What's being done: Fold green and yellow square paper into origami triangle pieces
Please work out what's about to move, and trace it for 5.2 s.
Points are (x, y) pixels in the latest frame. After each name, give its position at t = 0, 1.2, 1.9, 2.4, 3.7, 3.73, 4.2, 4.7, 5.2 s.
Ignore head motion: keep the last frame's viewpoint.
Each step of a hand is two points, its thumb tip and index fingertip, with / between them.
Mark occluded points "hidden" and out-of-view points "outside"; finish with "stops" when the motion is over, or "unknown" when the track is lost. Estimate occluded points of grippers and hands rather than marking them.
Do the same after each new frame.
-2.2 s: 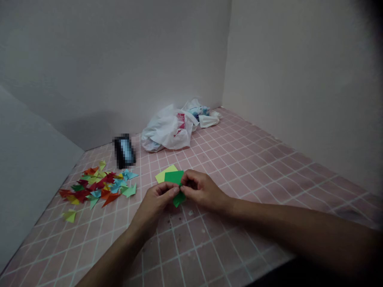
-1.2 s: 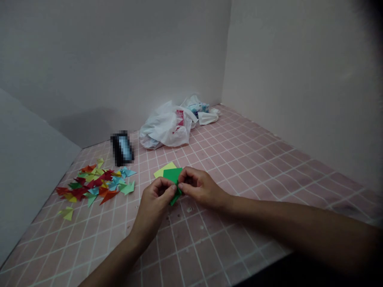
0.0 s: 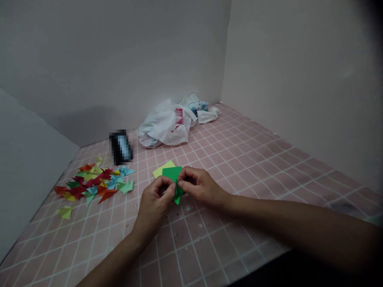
folded green origami paper: (178, 194) (178, 194) (177, 194) (178, 196) (176, 188) stops
left hand: (176, 183)/(175, 189) (177, 184)/(175, 188) (175, 183)/(173, 187) (175, 185)/(175, 189) (169, 181)/(170, 182) (170, 182)/(170, 183) (172, 187)/(174, 185) (173, 186)/(172, 185) (176, 183)/(172, 182)

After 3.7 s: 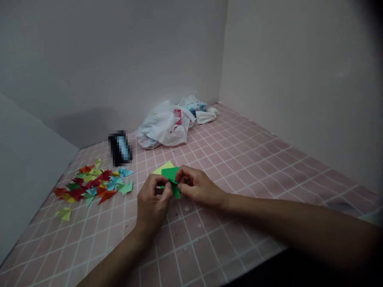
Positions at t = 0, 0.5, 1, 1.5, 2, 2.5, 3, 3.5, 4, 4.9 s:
folded green origami paper: (175, 188) (173, 186) (171, 186) (172, 187) (173, 187) (173, 180) (176, 188) stops
left hand: (168, 183)/(169, 184) (171, 188)/(173, 186) (171, 187)/(170, 186) (174, 184)/(170, 183) (174, 184)/(173, 182) (174, 184)/(168, 183) (173, 181)/(174, 183) (174, 181)/(174, 183) stops
right hand: (178, 188)/(178, 185) (178, 188)/(176, 185) (179, 185)/(178, 184) (179, 186)/(175, 187) (180, 184)/(176, 188) (176, 185)/(174, 175) (178, 182)/(176, 180) (175, 181)/(178, 183) (174, 184)/(178, 185) (176, 181)/(179, 185)

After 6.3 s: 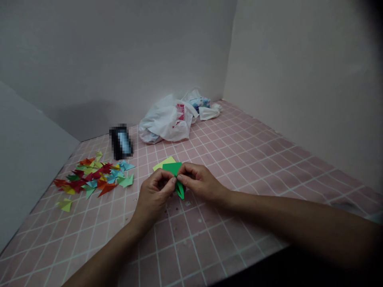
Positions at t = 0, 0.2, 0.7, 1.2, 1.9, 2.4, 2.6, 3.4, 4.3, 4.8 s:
folded green origami paper: (179, 187) (180, 192) (183, 188) (183, 186) (178, 180) stops
left hand: (176, 178)/(174, 183) (178, 182)/(176, 186) (182, 180)/(180, 186) (182, 181)/(179, 183) (175, 178)/(172, 181) (175, 178)/(172, 181) (176, 178)/(171, 181) (177, 181)/(177, 177) stops
right hand: (177, 178)/(180, 182) (175, 178)/(180, 182) (179, 173)/(184, 177) (181, 170)/(185, 175) (176, 179)/(179, 175) (178, 179)/(177, 174) (178, 181)/(178, 174) (182, 181)/(179, 175) (177, 177)/(182, 172) (176, 178)/(181, 173)

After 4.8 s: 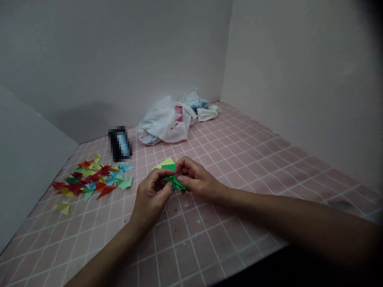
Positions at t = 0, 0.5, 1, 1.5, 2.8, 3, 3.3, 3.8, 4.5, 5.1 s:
folded green origami paper: (175, 182) (176, 181) (176, 181) (176, 181) (175, 183) (176, 180) (175, 174) (178, 176) (171, 171) (172, 172)
right hand: (175, 179)/(180, 174) (175, 180)/(178, 174) (176, 181)/(178, 174) (175, 180)/(178, 174) (177, 180)/(180, 182) (177, 176)/(182, 179) (177, 170)/(183, 176) (175, 172)/(178, 178) (174, 177)/(177, 177) (178, 180)/(179, 186)

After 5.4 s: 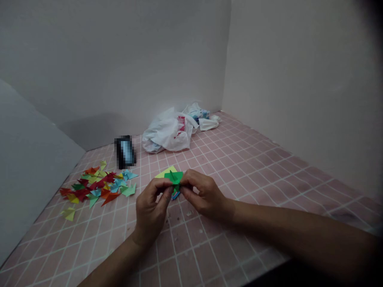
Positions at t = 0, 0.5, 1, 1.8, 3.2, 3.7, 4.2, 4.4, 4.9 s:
folded green origami paper: (175, 181) (176, 181) (175, 179) (177, 186) (176, 190) (177, 190) (177, 191) (176, 189) (173, 185)
left hand: (171, 187)/(173, 186) (176, 188)/(175, 184) (172, 189)/(173, 187) (172, 190)/(175, 189) (176, 186)/(175, 194) (176, 188)/(174, 197) (175, 190)/(172, 200) (175, 188)/(170, 201) (173, 184)/(171, 190)

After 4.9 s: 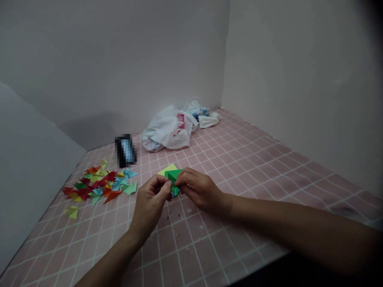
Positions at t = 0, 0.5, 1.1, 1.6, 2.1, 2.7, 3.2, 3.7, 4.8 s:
folded green origami paper: (173, 182) (177, 186) (177, 187) (178, 186) (178, 183) (178, 185) (177, 184) (178, 186) (179, 193)
right hand: (180, 184)/(178, 190) (178, 183)/(182, 184) (178, 183)/(182, 188) (179, 182)/(182, 188) (179, 180)/(183, 185) (179, 180)/(183, 185) (178, 180)/(183, 185) (178, 180)/(183, 185) (176, 187)/(181, 190)

